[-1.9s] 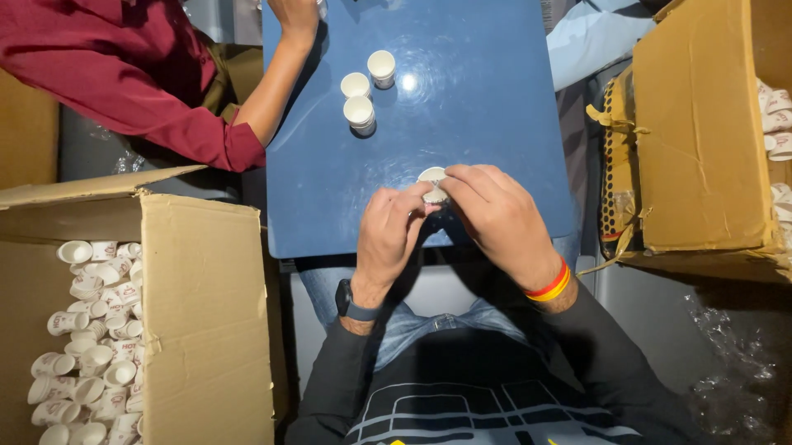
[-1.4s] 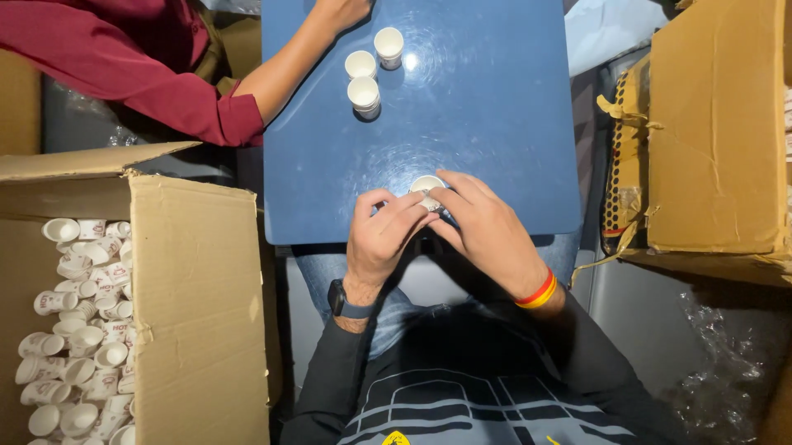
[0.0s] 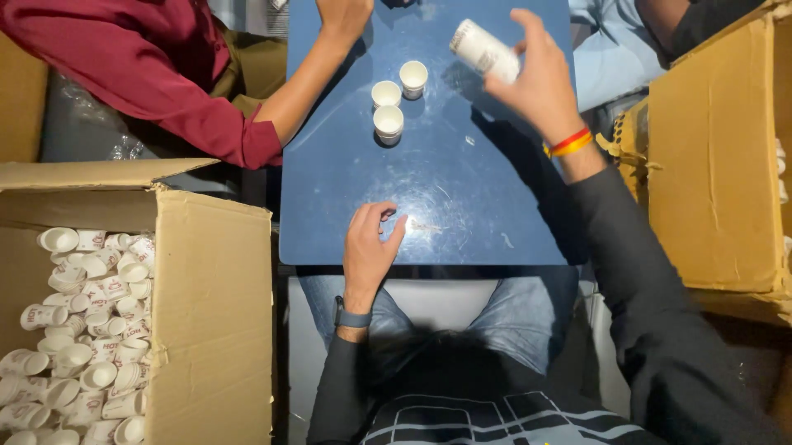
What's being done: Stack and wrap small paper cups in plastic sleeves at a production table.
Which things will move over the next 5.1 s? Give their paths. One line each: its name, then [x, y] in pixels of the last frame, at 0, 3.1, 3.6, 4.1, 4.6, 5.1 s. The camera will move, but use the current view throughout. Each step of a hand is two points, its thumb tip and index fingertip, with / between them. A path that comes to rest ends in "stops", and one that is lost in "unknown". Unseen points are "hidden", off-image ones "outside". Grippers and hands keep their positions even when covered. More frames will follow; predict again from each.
plastic-wrapped stack of paper cups: [485, 52] hidden hidden outside hidden hidden
handful of white paper cups: hidden hidden hidden hidden [428, 226] [414, 216]

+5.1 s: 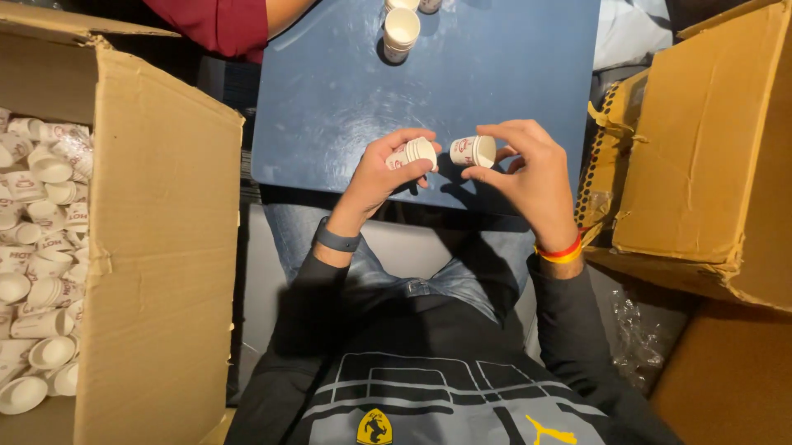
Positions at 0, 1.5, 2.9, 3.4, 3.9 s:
handful of white paper cups: [412, 156] [413, 160] [417, 166] [408, 165] [416, 177]
short stack of white paper cups: [473, 151] [458, 144] stops
left hand: [430, 164]/[436, 138] [426, 163]/[428, 141] [423, 160]/[430, 153] [409, 142]/[428, 147] [402, 140]/[428, 142]
right hand: [467, 172]/[482, 127] [480, 162]/[483, 100] [440, 192]/[439, 140] [480, 162]/[473, 126] [413, 203]/[413, 157]

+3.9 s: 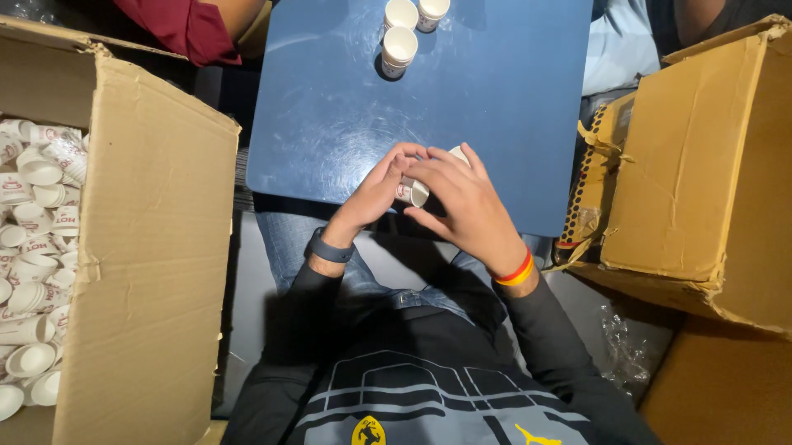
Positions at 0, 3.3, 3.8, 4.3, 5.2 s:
left hand: [399, 155]/[424, 158] [265, 23]/[247, 1] unknown
right hand: [409, 216]/[410, 171] [446, 278]/[442, 255] [442, 299]/[434, 282] [506, 392]/[532, 314] [448, 294]/[454, 262]

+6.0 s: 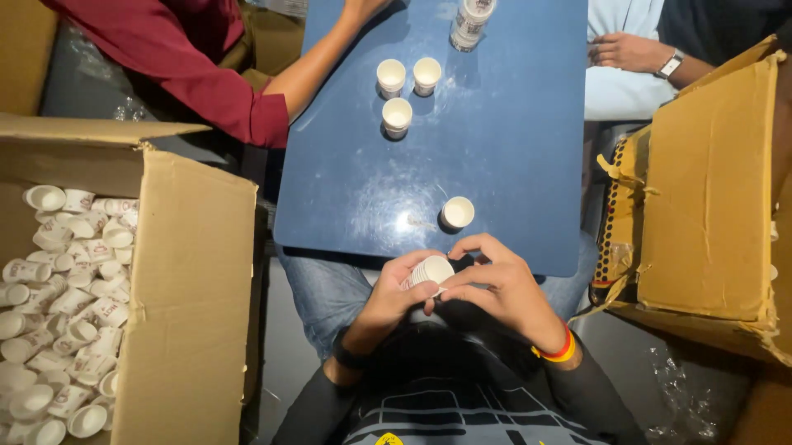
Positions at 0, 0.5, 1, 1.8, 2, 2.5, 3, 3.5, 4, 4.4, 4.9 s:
left hand: [435, 282]/[446, 259] [419, 255]/[443, 252] [428, 266]/[450, 260] [419, 266]/[442, 251] [424, 266]/[442, 247] [420, 269]/[434, 247] [422, 266]/[435, 248] stops
right hand: [449, 294]/[445, 283] [492, 226]/[498, 217] [458, 274]/[460, 249] [469, 235]/[470, 219] [455, 260]/[459, 228] [474, 234]/[475, 221] [453, 269]/[452, 243] [482, 222]/[483, 211] [439, 285]/[433, 274] [476, 223]/[478, 210] [437, 286]/[430, 275]

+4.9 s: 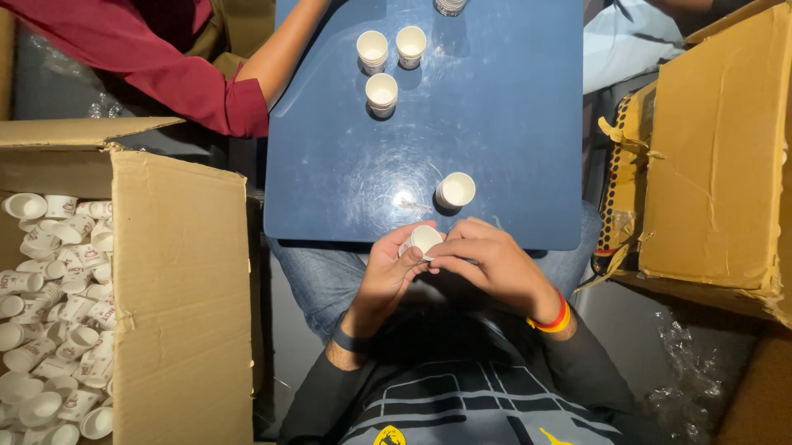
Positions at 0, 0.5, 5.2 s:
left hand: [416, 246]/[433, 223] [418, 248]/[428, 225] [462, 196]/[410, 157]
right hand: [440, 267]/[432, 256] [477, 201]/[478, 186] unknown

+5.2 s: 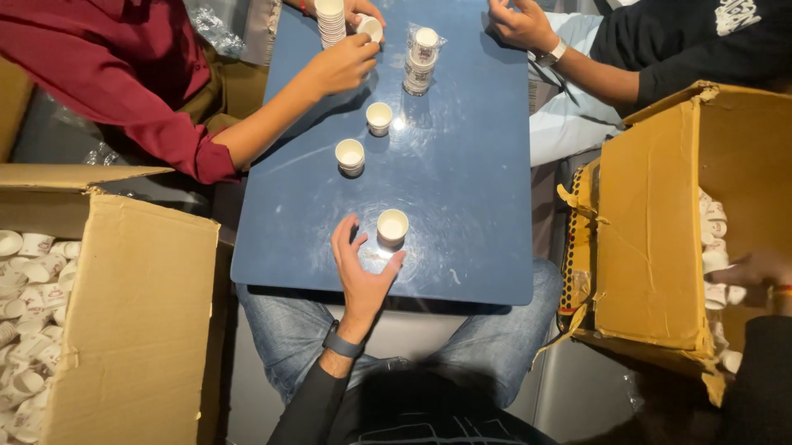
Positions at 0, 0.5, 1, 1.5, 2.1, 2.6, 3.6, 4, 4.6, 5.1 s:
bunch of printed white paper cups: hidden hidden [694, 291] [355, 343] [333, 329] [337, 351] [338, 377] [339, 348] [345, 347] [344, 334]
left hand: [403, 254]/[354, 216] [394, 303]/[363, 265] [389, 335]/[405, 308] [351, 348]/[359, 283] [319, 330]/[347, 282] [326, 347]/[372, 310] [336, 372]/[377, 320] [329, 337]/[369, 302] [346, 369]/[370, 322] [335, 339]/[363, 306]

